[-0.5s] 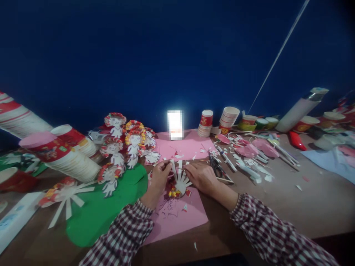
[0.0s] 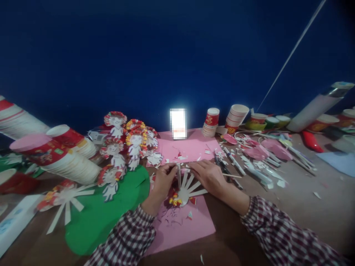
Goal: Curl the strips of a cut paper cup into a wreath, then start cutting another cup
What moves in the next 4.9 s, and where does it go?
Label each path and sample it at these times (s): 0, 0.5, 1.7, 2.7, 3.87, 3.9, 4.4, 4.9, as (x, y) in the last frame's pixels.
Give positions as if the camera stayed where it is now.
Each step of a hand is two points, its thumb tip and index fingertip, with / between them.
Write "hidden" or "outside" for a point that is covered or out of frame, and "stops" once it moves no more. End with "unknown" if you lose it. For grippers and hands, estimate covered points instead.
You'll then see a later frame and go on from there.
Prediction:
cut paper cup with white strips and red-yellow curls: (183, 194) (184, 196) (187, 199) stops
thin wooden skewer: (224, 174) (217, 168) (216, 166) (215, 165) (216, 170) stops
left hand: (178, 167)/(178, 166) (180, 169)/(180, 166) (182, 170)/(182, 168) (182, 169)/(183, 173) (184, 173)/(185, 172) (184, 173)/(185, 173) (185, 173)/(183, 176) (184, 170)/(183, 177)
right hand: (192, 170)/(189, 167) (189, 170)/(187, 168) (189, 170)/(182, 167) (189, 172)/(184, 169) (188, 171)/(189, 173) (188, 171)/(189, 173) (187, 172)/(187, 174) (187, 173)/(187, 176)

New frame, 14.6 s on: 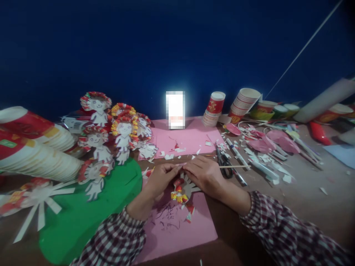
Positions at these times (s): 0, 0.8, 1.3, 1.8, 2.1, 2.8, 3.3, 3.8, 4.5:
left hand: (182, 166)/(181, 174) (185, 170)/(182, 166) (184, 168)/(181, 164) (183, 167)/(182, 165) (183, 167)/(180, 163) (182, 167)/(178, 162) (181, 167)/(181, 162) (181, 166)/(181, 163) (183, 168)/(183, 165)

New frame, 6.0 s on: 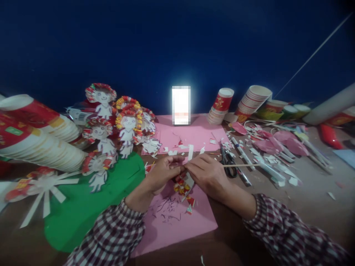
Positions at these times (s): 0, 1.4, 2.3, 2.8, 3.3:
left hand: (188, 167)/(186, 161) (188, 165)/(187, 169) (187, 166)/(186, 167) (188, 166)/(183, 157) (187, 166)/(183, 159)

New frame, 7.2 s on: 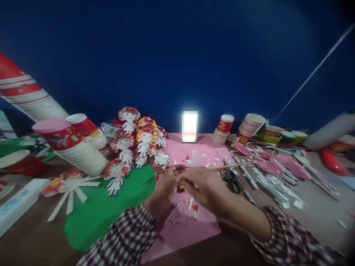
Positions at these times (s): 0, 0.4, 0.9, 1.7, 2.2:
cut paper cup with white strips and red-yellow curls: (184, 185) (191, 180) (191, 178) (188, 173) (191, 180)
thin wooden skewer: (220, 168) (227, 165) (201, 164) (229, 172) (228, 172)
left hand: (188, 171)/(186, 166) (191, 170)/(187, 166) (189, 170)/(189, 163) (184, 167)/(183, 161) (182, 161)/(181, 161)
right hand: (183, 182)/(180, 181) (197, 173)/(194, 170) (208, 168)/(202, 162) (202, 178)/(193, 172) (205, 180)/(198, 181)

